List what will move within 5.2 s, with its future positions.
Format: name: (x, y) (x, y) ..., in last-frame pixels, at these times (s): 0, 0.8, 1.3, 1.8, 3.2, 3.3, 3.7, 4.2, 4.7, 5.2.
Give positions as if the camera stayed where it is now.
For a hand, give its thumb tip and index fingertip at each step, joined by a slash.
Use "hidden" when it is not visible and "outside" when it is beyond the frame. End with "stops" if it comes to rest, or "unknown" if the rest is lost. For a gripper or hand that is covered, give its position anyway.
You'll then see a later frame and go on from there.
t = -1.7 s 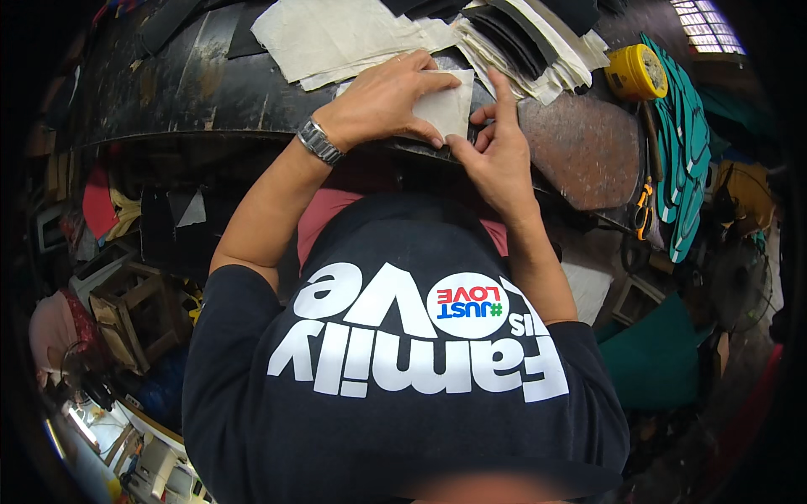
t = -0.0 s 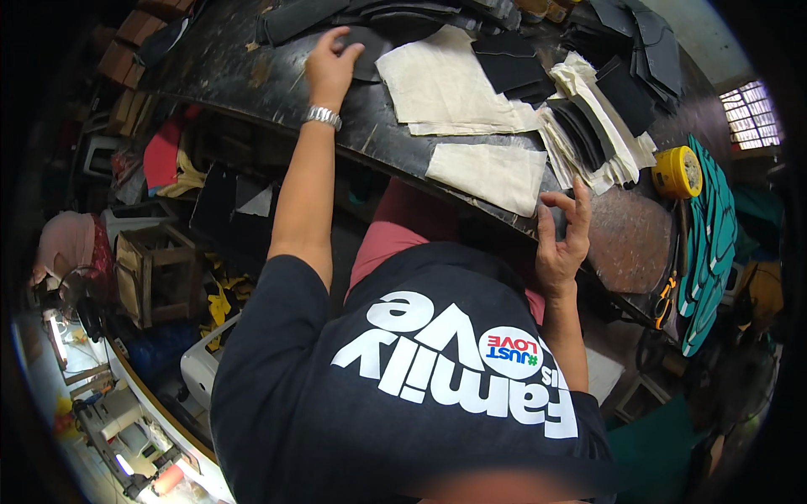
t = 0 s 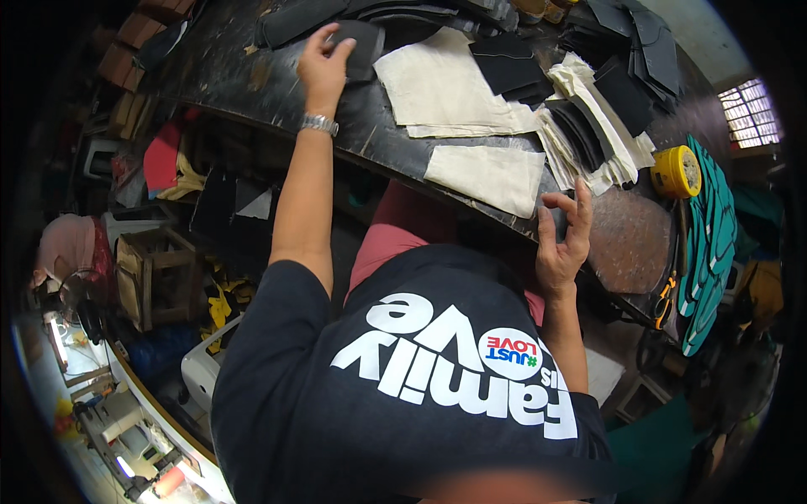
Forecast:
cream fabric sheet: (485, 176) (485, 176) (485, 176) (485, 176) (517, 176) (504, 170) (481, 176) (477, 172) stops
black rectangular leather piece: (358, 48) (545, 206) (533, 206) (531, 206) (530, 233) (516, 241) (513, 261) (537, 211) (529, 213) (529, 213)
left hand: (357, 43)/(341, 28) (534, 201)/(549, 172) (521, 182)/(528, 168) (514, 183)/(522, 171) (506, 143)/(508, 133) (505, 121)/(506, 111) (503, 124)/(505, 112) (499, 214)/(516, 175) stops
right hand: (539, 213)/(576, 177) (544, 210)/(597, 159) (540, 203)/(594, 165) (535, 202)/(584, 165) (528, 242)/(527, 227) (517, 252)/(513, 234) (515, 264)/(509, 247) (544, 213)/(546, 195) (537, 214)/(538, 199) (536, 211)/(537, 198)

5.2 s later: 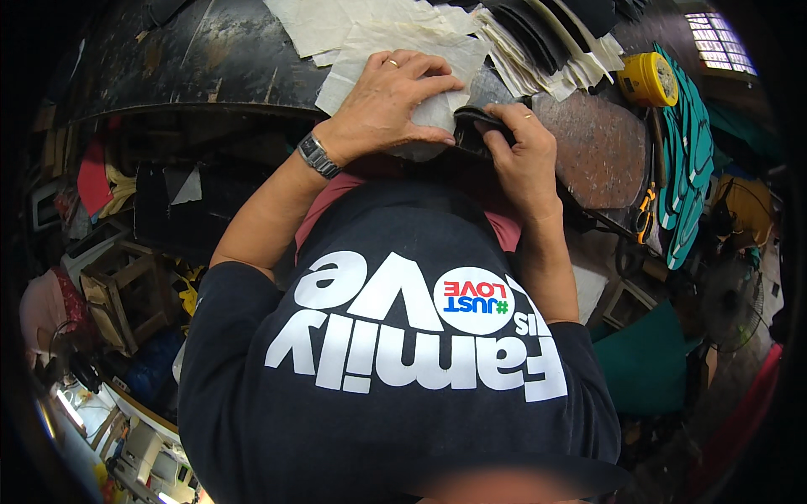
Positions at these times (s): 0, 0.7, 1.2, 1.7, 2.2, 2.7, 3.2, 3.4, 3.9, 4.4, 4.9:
black rectangular leather piece: (479, 129) (482, 113) (484, 104) (490, 122) (480, 127) (473, 130) (475, 129) (474, 126) (473, 126) (474, 125) (489, 110)
left hand: (445, 136)/(461, 84) (450, 128)/(456, 78) (435, 138)/(451, 123) (435, 148)/(448, 129) (436, 150)/(450, 130) (434, 149)/(447, 125) (437, 153)/(454, 116) (441, 168)/(455, 117) (441, 169)/(454, 115) (444, 167)/(457, 109) (445, 109)/(474, 81)
right hand: (488, 125)/(488, 110) (485, 110)/(481, 96) (483, 93)/(486, 83) (497, 121)/(495, 102) (490, 124)/(487, 108) (482, 131)/(481, 110) (484, 110)/(488, 81) (485, 95)/(492, 71) (479, 96)/(479, 81) (479, 87)/(486, 69) (476, 137)/(479, 95)

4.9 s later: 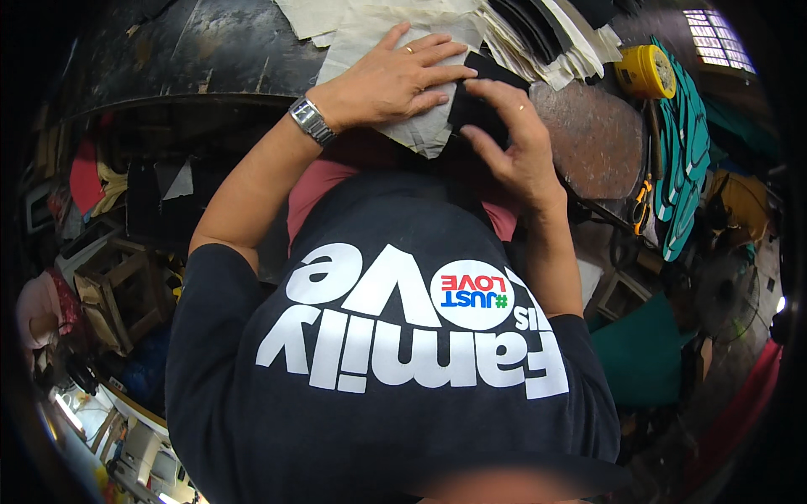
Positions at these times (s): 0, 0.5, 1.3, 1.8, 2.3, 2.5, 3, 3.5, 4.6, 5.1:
cream fabric sheet: (401, 76) (399, 77) (394, 76) (394, 71) (411, 91) (382, 102) outside (349, 2) (522, 109) (531, 115)
black rectangular leather piece: (485, 98) (488, 93) (493, 95) (483, 100) (483, 112) (477, 119) outside outside (606, 149) (606, 157)
small stack of cream sheets with black tabs: (330, 13) (330, 13) (330, 13) (330, 13) (330, 13) (330, 13) outside (365, 6) (551, 131) (559, 135)
left hand: (440, 98)/(470, 70) (432, 120)/(470, 69) (424, 163)/(455, 123) (416, 153)/(454, 124) (406, 86)/(418, 46) (381, 67)/(380, 4) outside outside (522, 89)/(515, 55) (517, 108)/(515, 41)
right hand: (472, 126)/(475, 83) (471, 135)/(462, 108) (466, 106)/(501, 52) (464, 51)/(482, 49) (488, 108)/(480, 67) (491, 91)/(465, 51) outside outside (598, 139)/(632, 120) (647, 119)/(658, 107)

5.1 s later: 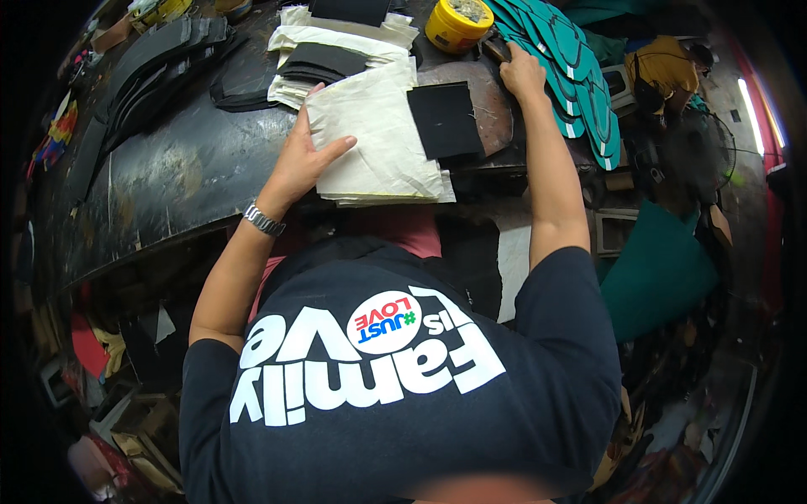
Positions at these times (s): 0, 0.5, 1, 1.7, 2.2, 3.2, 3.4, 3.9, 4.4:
hammer with wooden handle: (509, 63) (547, 56) (487, 109) (494, 122) (480, 124) (454, 106) (432, 106) (438, 131) (433, 147)
left hand: (353, 139)/(326, 87) (347, 118)/(341, 90) (354, 122)/(351, 84) (413, 99)/(415, 87) (423, 103)/(420, 89) (410, 152)/(404, 128) (411, 157)/(408, 129) (412, 159)/(413, 126) (413, 164)/(412, 128)
right hand: (505, 60)/(509, 42) (540, 60)/(545, 49) (484, 123)/(487, 110) (494, 140)/(499, 125) (481, 142)/(486, 129) (469, 130)/(475, 108) (452, 118)/(457, 98) (480, 159)/(486, 133) (477, 161)/(481, 143)

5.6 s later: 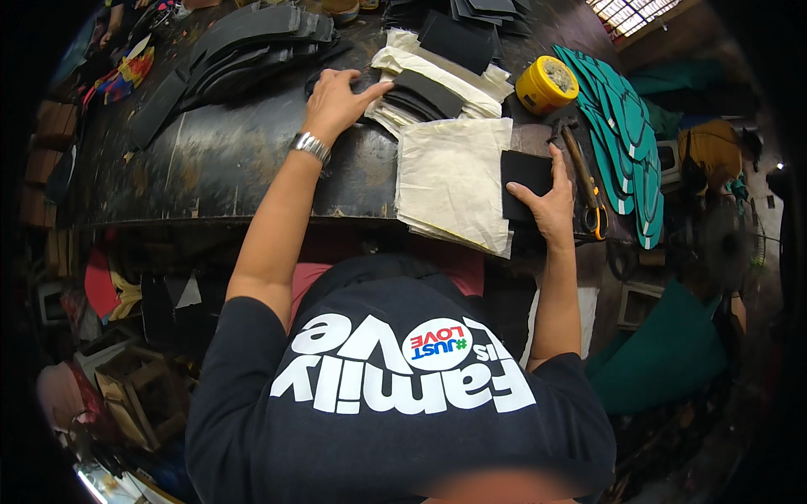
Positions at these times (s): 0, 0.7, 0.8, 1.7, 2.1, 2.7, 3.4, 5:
cream fabric sheet: (451, 180) (470, 178) (475, 177) hidden hidden hidden hidden hidden
small stack of cream sheets with black tabs: (464, 185) (480, 183) (484, 182) (485, 161) stops
thick stack of cream sheets with black tabs: (439, 82) (375, 114) (363, 120) (318, 151) (324, 145) (318, 147) (325, 145) (341, 140)
left hand: (387, 90)/(354, 73) (360, 112)/(345, 91) (344, 118)/(331, 98) (294, 165)/(267, 117) (301, 165)/(291, 143) (279, 119)/(286, 110) (304, 145)/(295, 109) (370, 126)/(365, 69)
right hand: (509, 186)/(553, 145) (529, 176)/(566, 131) (534, 172)/(570, 128) (343, 157)/(334, 113) (369, 89)/(378, 65) (364, 112)/(373, 71) (358, 92)/(367, 49) (527, 162)/(559, 127)

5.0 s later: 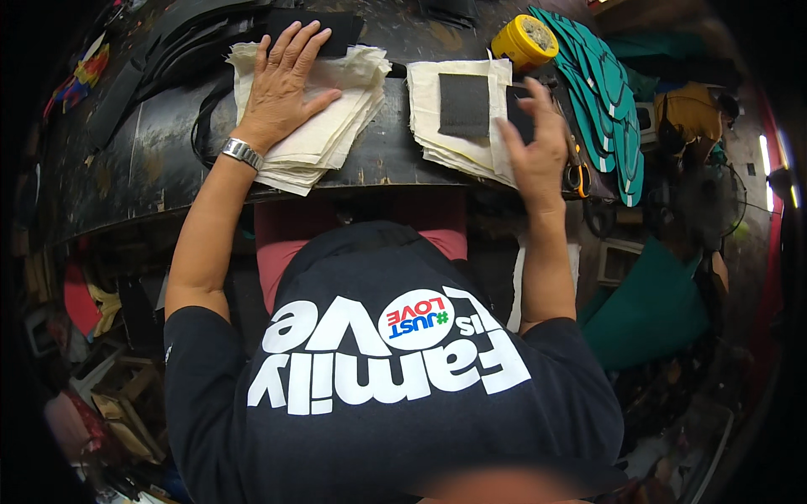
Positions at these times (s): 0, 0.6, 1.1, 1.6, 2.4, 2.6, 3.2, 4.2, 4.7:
small stack of cream sheets with black tabs: (469, 118) (469, 112) (475, 118) (472, 120) (474, 123) (418, 124) (307, 88) (296, 84) (299, 81)
thick stack of cream sheets with black tabs: (309, 107) (309, 106) (310, 105) (311, 106) (307, 104) (301, 107) (305, 157) (310, 146) (310, 146)
bundle of black straps: (208, 123) (208, 123) (208, 123) (208, 123) (208, 123) (208, 123) (208, 123) (208, 123) (215, 106)
right hand: (509, 120)/(542, 84) (470, 126)/(457, 86) (544, 123)/(551, 106) (542, 126)/(563, 116) (535, 117)/(541, 89) (521, 106)/(500, 64) (312, 15)/outside (304, 61)/(271, 32) (318, 44)/(280, 34)

